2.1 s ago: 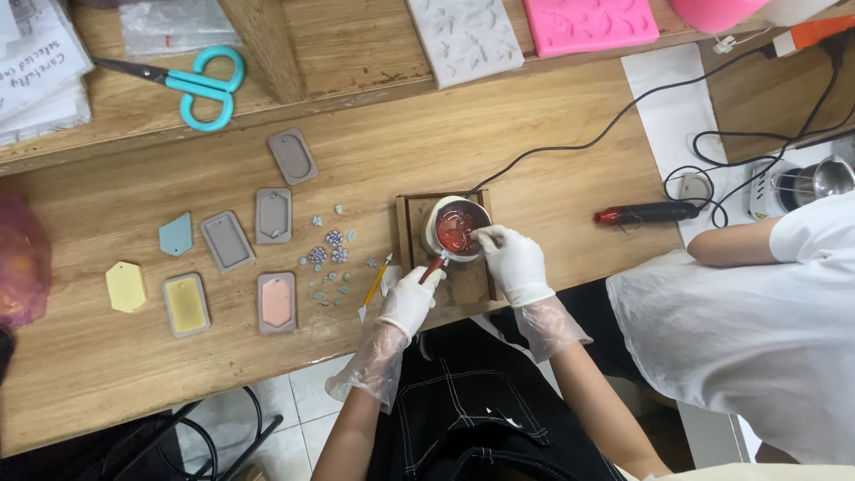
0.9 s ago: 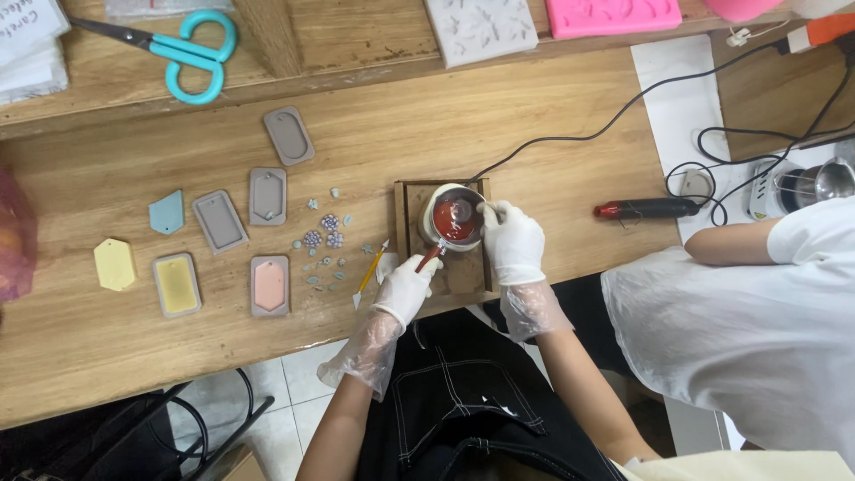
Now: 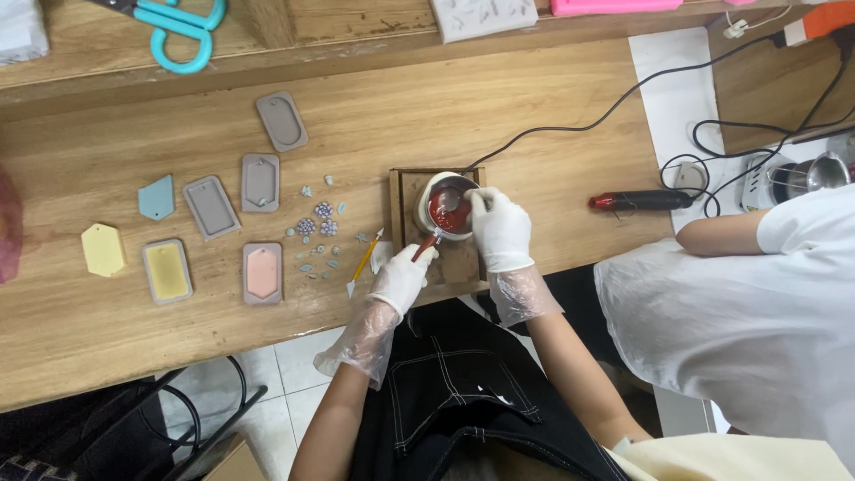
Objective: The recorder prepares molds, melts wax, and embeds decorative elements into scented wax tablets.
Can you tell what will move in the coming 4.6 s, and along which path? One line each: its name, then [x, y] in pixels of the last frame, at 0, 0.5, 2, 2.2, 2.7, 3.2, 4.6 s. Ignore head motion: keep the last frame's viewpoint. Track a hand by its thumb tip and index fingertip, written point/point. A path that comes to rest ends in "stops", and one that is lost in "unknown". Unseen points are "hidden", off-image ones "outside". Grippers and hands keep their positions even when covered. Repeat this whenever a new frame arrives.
metal spoon with wire handle: [454, 200] [465, 213] [448, 219] [460, 216] [443, 205] [451, 196] [480, 199]
left hand: [431, 254]/[433, 259] [432, 251]/[434, 258] [430, 256]/[430, 263] [428, 255]/[425, 263] [427, 255]/[429, 260] [427, 254]/[423, 262] [307, 296]/[262, 295]
right hand: [473, 198]/[470, 202] [479, 207]/[479, 210] [469, 212]/[464, 211] [480, 203]/[477, 206] [468, 198]/[464, 204] [467, 191]/[466, 196] [504, 202]/[501, 193]

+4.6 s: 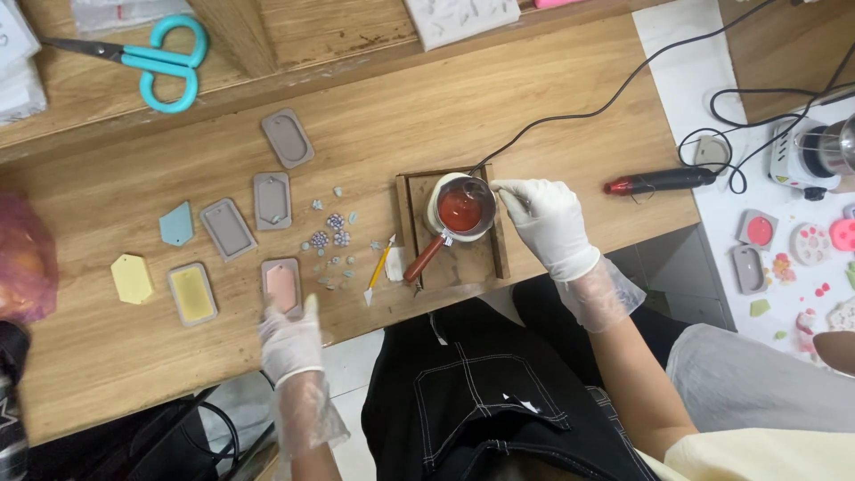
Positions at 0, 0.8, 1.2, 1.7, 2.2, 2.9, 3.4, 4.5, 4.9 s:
metal spoon with wire handle: [476, 192] [469, 216] [459, 218] [463, 213] [469, 206] [456, 220] [454, 219] [465, 207] [457, 216]
gray silicone mold with pink wax: [281, 287] [275, 290] [285, 289] [289, 290] [279, 292] [279, 265] [339, 251] [436, 207] [449, 208]
left hand: [315, 301]/[272, 303] [304, 308]/[255, 308] [275, 294]/[265, 309] [280, 295]/[272, 307] [268, 300]/[248, 299] [244, 271]/[280, 234] [302, 246]/[338, 221] [405, 194]/[431, 186] [417, 196]/[442, 187]
right hand: [500, 194]/[496, 185] [490, 204]/[487, 202] [485, 198]/[482, 200] [486, 192]/[483, 195] [511, 197]/[504, 191] [496, 202]/[484, 202] [502, 195]/[488, 201] [534, 174]/[516, 181] [520, 183]/[503, 189]

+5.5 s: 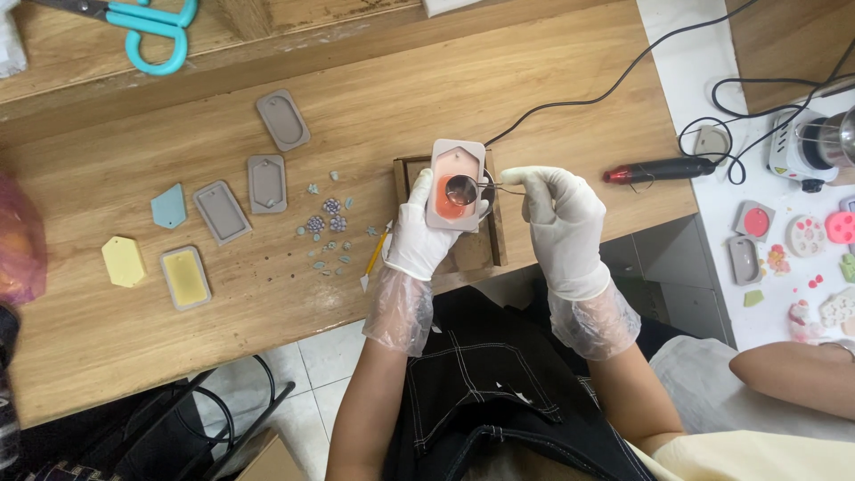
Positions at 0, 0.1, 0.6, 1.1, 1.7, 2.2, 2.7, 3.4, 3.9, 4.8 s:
gray silicone mold with pink wax: [456, 184] [453, 185] [448, 184] [413, 187] [398, 192] [390, 199] [338, 207] [314, 225] [307, 207] [336, 195]
left hand: [420, 172]/[453, 164] [419, 172]/[452, 164] [413, 169]/[447, 165] [380, 174]/[411, 164] [362, 188]/[393, 171] [356, 195]/[380, 177] [296, 203]/[334, 182] [277, 219]/[315, 202] [266, 199]/[309, 186] [296, 188]/[330, 176]
right hand: [526, 176]/[515, 175] [517, 185]/[510, 184] [545, 166]/[527, 167] [535, 180]/[520, 181] [511, 183]/[504, 179] [513, 185]/[511, 171] [532, 196]/[559, 174] [503, 247]/[530, 223] [397, 217]/[398, 195] [370, 208]/[363, 184]

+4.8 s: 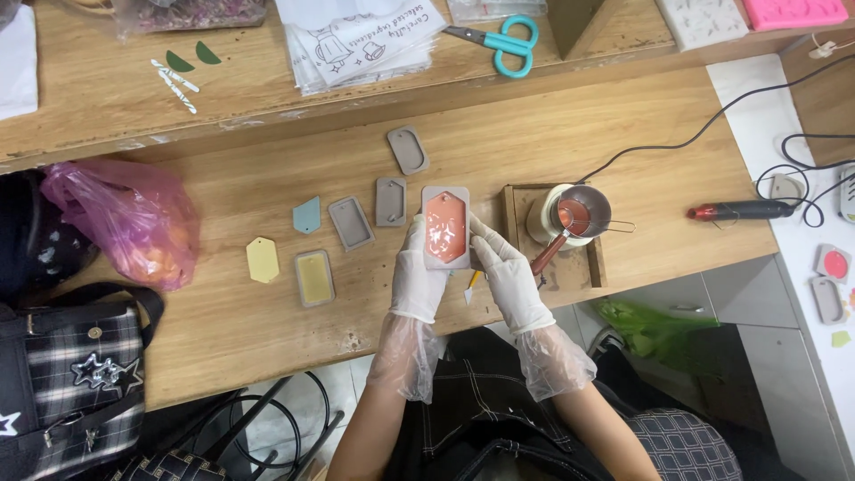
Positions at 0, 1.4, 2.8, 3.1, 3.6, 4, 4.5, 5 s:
gray silicone mold with pink wax: [445, 227] [445, 235] [451, 229] [449, 242] [452, 243] [457, 235] [458, 228] [453, 239]
left hand: [414, 219]/[436, 211] [414, 227]/[433, 221] [420, 224]/[441, 217] [422, 232]/[443, 228] [425, 233]/[446, 226] [433, 233]/[455, 224] [427, 222]/[456, 211] [427, 228]/[450, 217]
right hand: [478, 239]/[468, 219] [472, 248]/[465, 229] [475, 251]/[473, 226] [473, 257]/[465, 241] [474, 256]/[468, 239] [476, 253]/[479, 228] [509, 248]/[512, 219] [605, 213]/[624, 208]

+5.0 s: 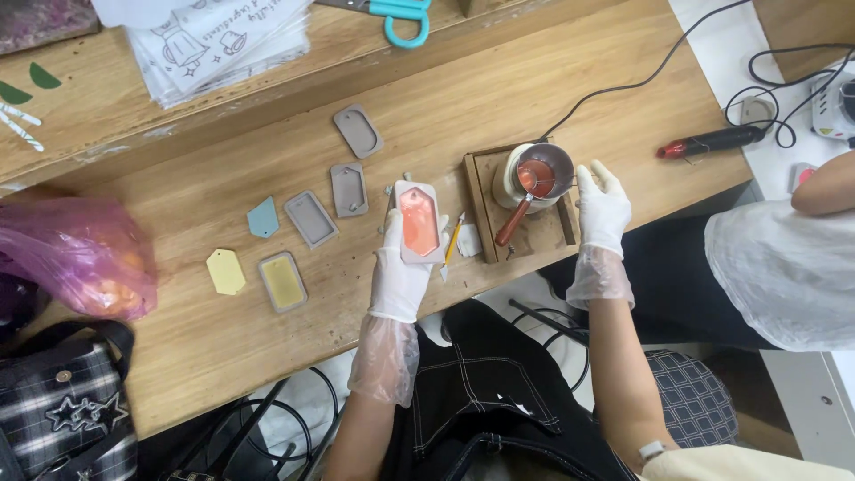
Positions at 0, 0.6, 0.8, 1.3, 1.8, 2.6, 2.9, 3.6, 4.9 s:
metal spoon with wire handle: [540, 182] [531, 175] [536, 177] [546, 171] [500, 200] [497, 198] [496, 199] [535, 163] [533, 171]
gray silicone mold with pink wax: [418, 222] [432, 228] [437, 226] [478, 205] [488, 208] [484, 206] [484, 208] [486, 215] [337, 265]
left hand: [388, 215]/[414, 199] [400, 218]/[418, 206] [408, 217]/[423, 208] [447, 193]/[468, 190] [454, 194]/[480, 191] [451, 193]/[478, 189] [449, 194]/[479, 188] [459, 202]/[493, 197] [339, 270]/[340, 262]
right hand: [579, 170]/[599, 161] [551, 166]/[549, 162] [564, 172]/[560, 163] [602, 179]/[586, 173] [557, 194]/[539, 196] [546, 197]/[531, 195] [541, 197]/[530, 193] [598, 167]/[582, 166] [416, 269]/[414, 257]

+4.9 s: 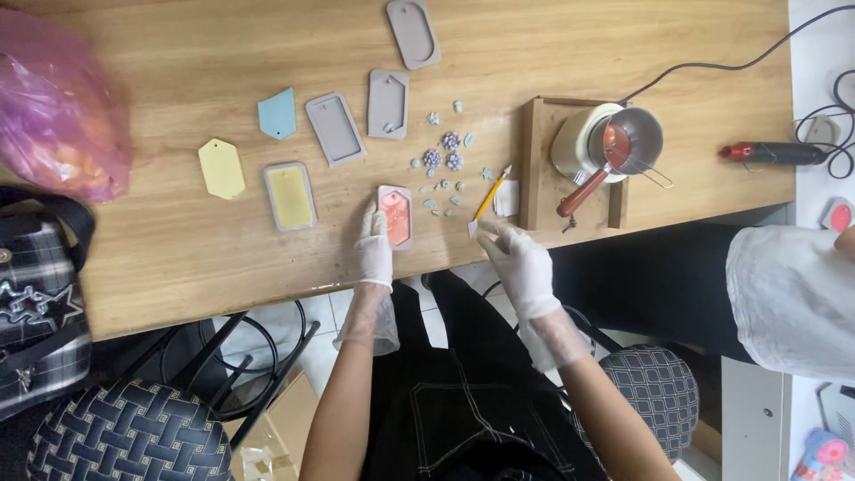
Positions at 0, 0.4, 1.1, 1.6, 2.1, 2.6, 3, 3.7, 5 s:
gray silicone mold with pink wax: [394, 218] [394, 175] stops
small blue wax leaf: [456, 200] [456, 200] [462, 174] [403, 204] [400, 200] [399, 198] hidden hidden [403, 199]
left hand: [378, 214]/[377, 203] [359, 219]/[346, 196] [361, 194]/[356, 166] [364, 197]/[360, 166] [362, 198]/[359, 166] [361, 197]/[358, 165] [362, 197]/[358, 165] [361, 197]/[359, 166] [370, 201]/[372, 168]
right hand: [479, 242]/[479, 227] [455, 201]/[465, 190] [457, 173]/[464, 161] [401, 205]/[408, 193] [400, 201]/[404, 190] [407, 205]/[400, 190] [405, 202]/[398, 193] [405, 205]/[394, 193] [482, 168]/[487, 156]

